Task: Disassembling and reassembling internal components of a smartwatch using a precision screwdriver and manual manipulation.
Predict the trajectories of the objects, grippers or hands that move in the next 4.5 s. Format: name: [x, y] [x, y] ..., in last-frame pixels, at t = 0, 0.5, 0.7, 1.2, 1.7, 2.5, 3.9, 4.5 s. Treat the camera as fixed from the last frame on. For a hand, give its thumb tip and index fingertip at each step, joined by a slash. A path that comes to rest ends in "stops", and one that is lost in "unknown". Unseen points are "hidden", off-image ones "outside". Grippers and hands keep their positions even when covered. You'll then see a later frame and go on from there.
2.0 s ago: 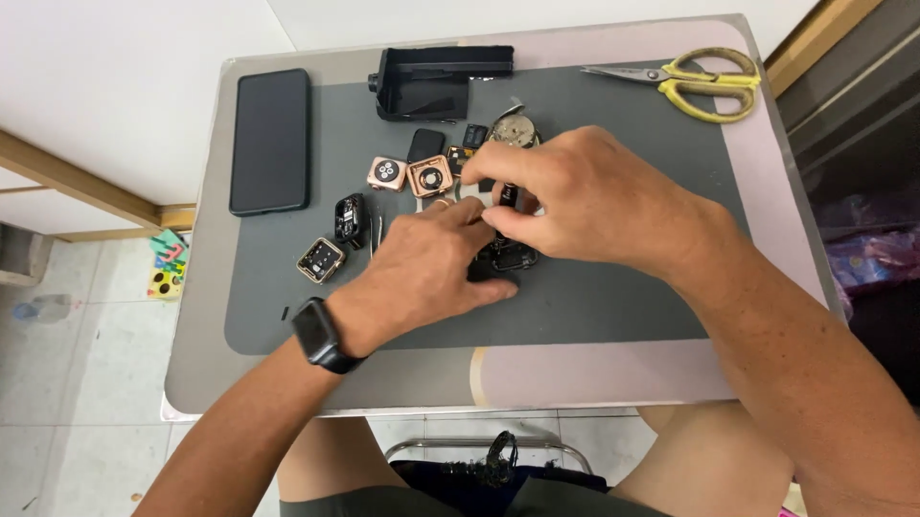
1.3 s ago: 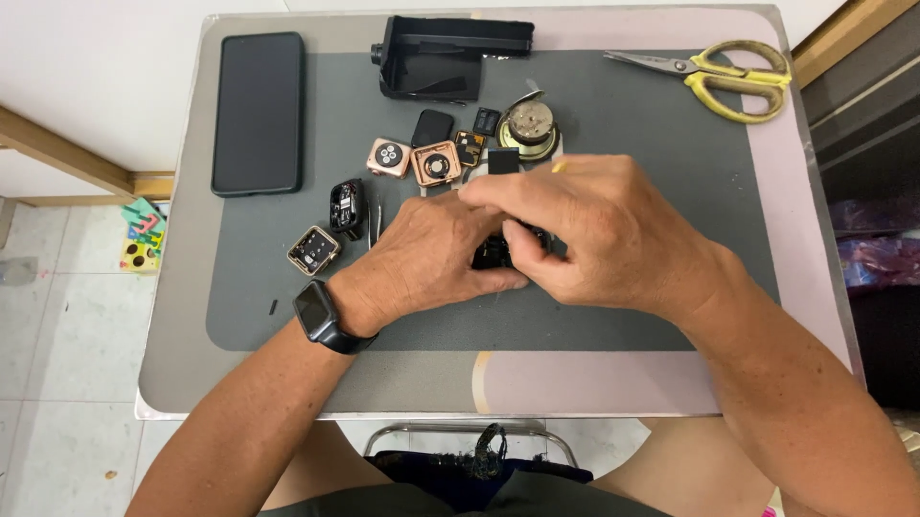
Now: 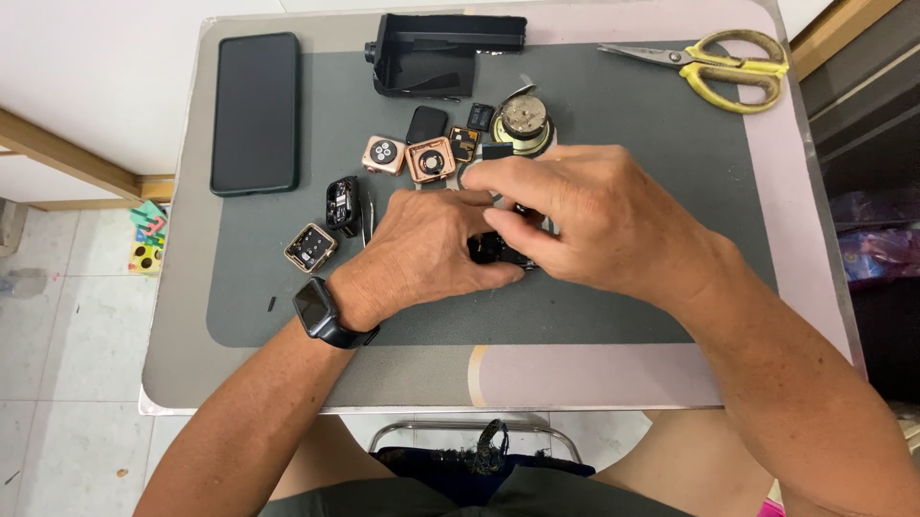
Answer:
right hand: [500, 194]/[472, 185] [507, 201]/[462, 188] [493, 198]/[462, 184] [494, 199]/[462, 170] [511, 191]/[464, 178] [516, 195]/[492, 202] [526, 193]/[462, 164] [521, 190]/[464, 164]

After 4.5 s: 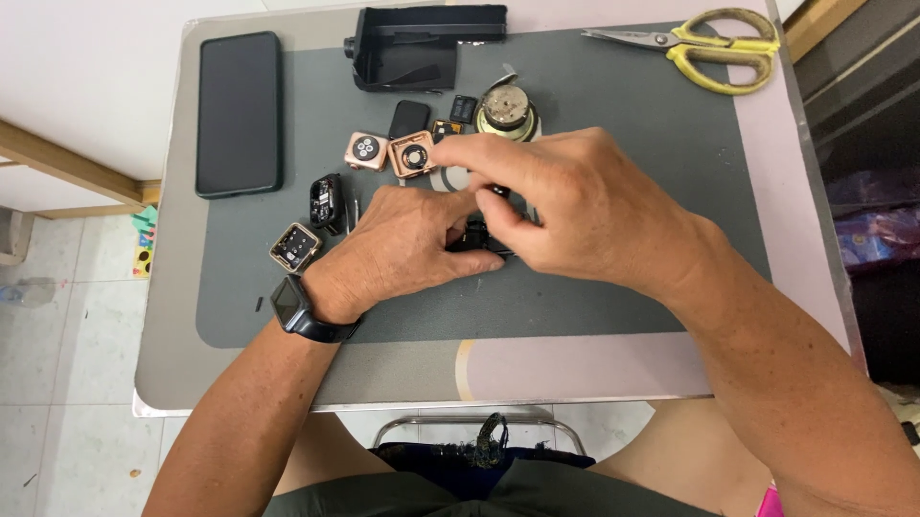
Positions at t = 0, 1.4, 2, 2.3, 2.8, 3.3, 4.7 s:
precision screwdriver: [503, 192] [495, 205] [511, 217] [509, 218] [510, 230] [509, 218] [507, 218]
left hand: [492, 259]/[479, 221] [480, 264]/[466, 245] [483, 259]/[456, 251] [482, 258]/[450, 253] [486, 255]/[452, 248] [484, 257]/[460, 249] [483, 255]/[459, 246]
right hand: [499, 184]/[438, 160] [489, 196]/[429, 169] [482, 194]/[429, 173] [478, 190]/[433, 175] [477, 195]/[424, 184] [482, 193]/[430, 173] [481, 198]/[432, 167]

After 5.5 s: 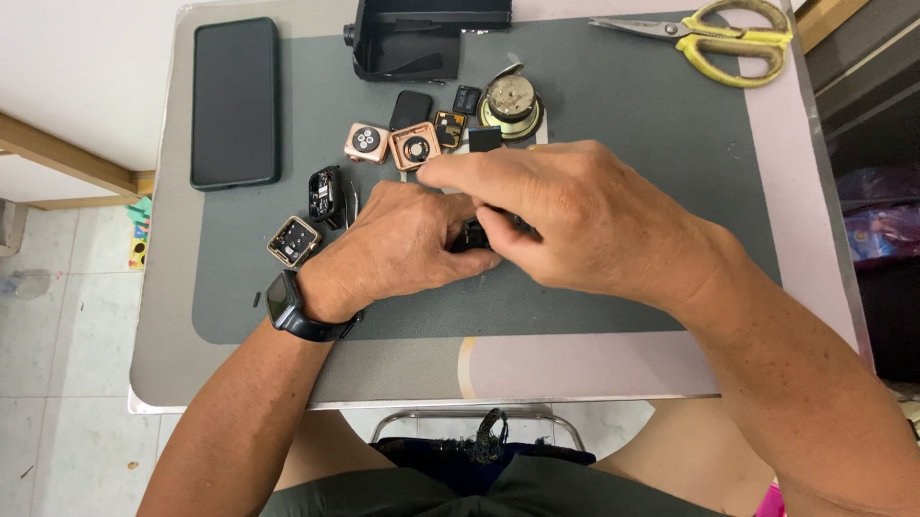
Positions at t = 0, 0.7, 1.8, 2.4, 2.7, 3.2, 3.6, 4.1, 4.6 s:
precision screwdriver: [517, 223] [516, 218] [506, 200] [513, 216] [513, 213] [515, 217] [520, 227] [505, 199] [515, 218]
right hand: [491, 194]/[431, 176] [488, 194]/[436, 172] [493, 194]/[435, 162] [494, 191]/[436, 167] [491, 183]/[436, 168] [493, 191]/[436, 170] [483, 193]/[429, 176] [488, 185]/[443, 160] [491, 200]/[429, 173]

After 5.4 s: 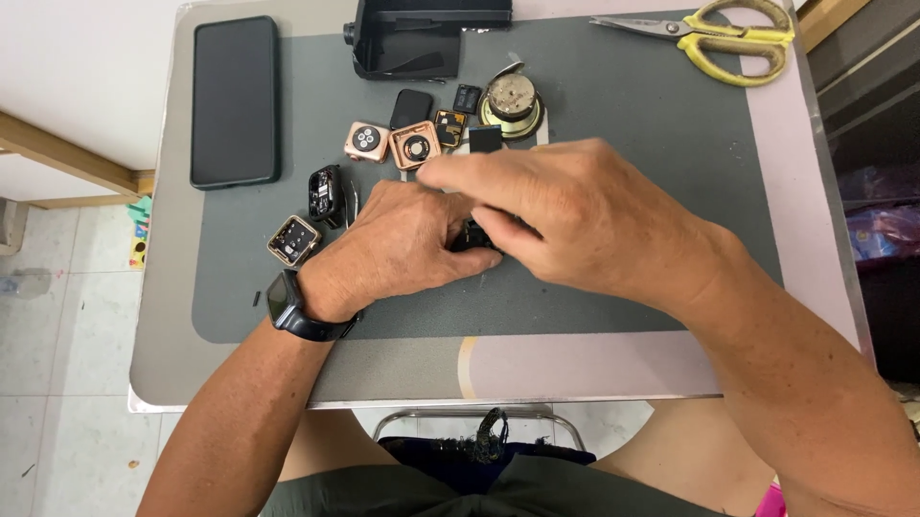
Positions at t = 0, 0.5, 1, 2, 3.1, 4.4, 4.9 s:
precision screwdriver: [517, 220] [514, 208] [516, 218] [515, 203] [516, 200] [518, 207] [514, 213]
left hand: [484, 250]/[461, 235] [487, 251]/[470, 232] [483, 249]/[477, 229] [488, 251]/[484, 207] [491, 248]/[465, 232] [493, 249]/[478, 222] [489, 259]/[458, 245]
right hand: [485, 192]/[434, 173] [491, 181]/[441, 162] [493, 195]/[431, 173] [502, 190]/[434, 152] [494, 168]/[449, 151] [495, 185]/[440, 162] [484, 194]/[437, 171]

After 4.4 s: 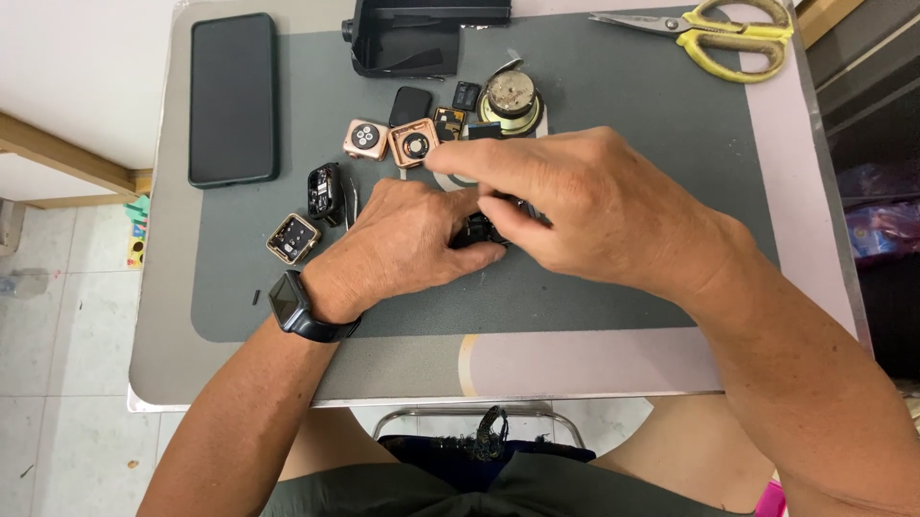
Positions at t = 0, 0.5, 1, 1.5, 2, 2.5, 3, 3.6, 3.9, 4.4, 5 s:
precision screwdriver: [517, 204] [514, 210] [520, 223] [514, 211] [516, 216] [517, 217] [514, 220] [523, 224] [522, 226] [503, 214] [521, 214]
left hand: [492, 247]/[478, 220] [489, 256]/[458, 243] [493, 255]/[472, 232] [494, 255]/[467, 240] [498, 253]/[470, 235] [492, 257]/[480, 227] [497, 254]/[466, 239] [499, 254]/[449, 245] [499, 254]/[464, 241] [496, 252]/[480, 231] [496, 254]/[469, 238]
right hand: [495, 182]/[440, 159] [484, 192]/[437, 168] [489, 199]/[428, 178] [488, 185]/[438, 170] [483, 216]/[426, 159] [500, 202]/[424, 162] [483, 193]/[429, 171] [507, 191]/[512, 219] [500, 190]/[475, 204] [500, 214]/[449, 173] [505, 195]/[498, 211]

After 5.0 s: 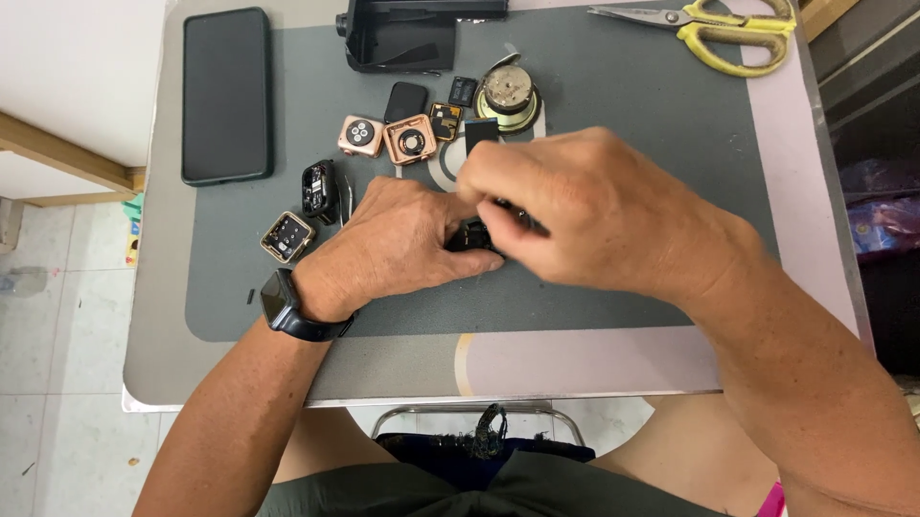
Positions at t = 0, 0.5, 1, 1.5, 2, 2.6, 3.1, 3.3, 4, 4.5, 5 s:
precision screwdriver: [517, 213] [514, 210] [511, 207] [510, 216] [513, 217] [513, 216] [517, 208] [514, 200] [520, 219] [505, 195] [517, 213]
left hand: [494, 252]/[466, 236] [497, 248]/[449, 239] [489, 253]/[468, 235] [493, 252]/[462, 235] [493, 252]/[466, 237] [494, 252]/[469, 238] [490, 250]/[483, 213] [492, 251]/[471, 236] [494, 250]/[473, 231] [494, 255]/[482, 230] [496, 250]/[476, 225]
right hand: [501, 192]/[494, 209] [479, 188]/[443, 187] [480, 191]/[430, 162] [480, 188]/[423, 165] [485, 189]/[423, 167] [488, 183]/[429, 168] [507, 187]/[434, 153] [498, 182]/[444, 154] [486, 187]/[430, 172] [493, 185]/[436, 173] [493, 194]/[426, 174]

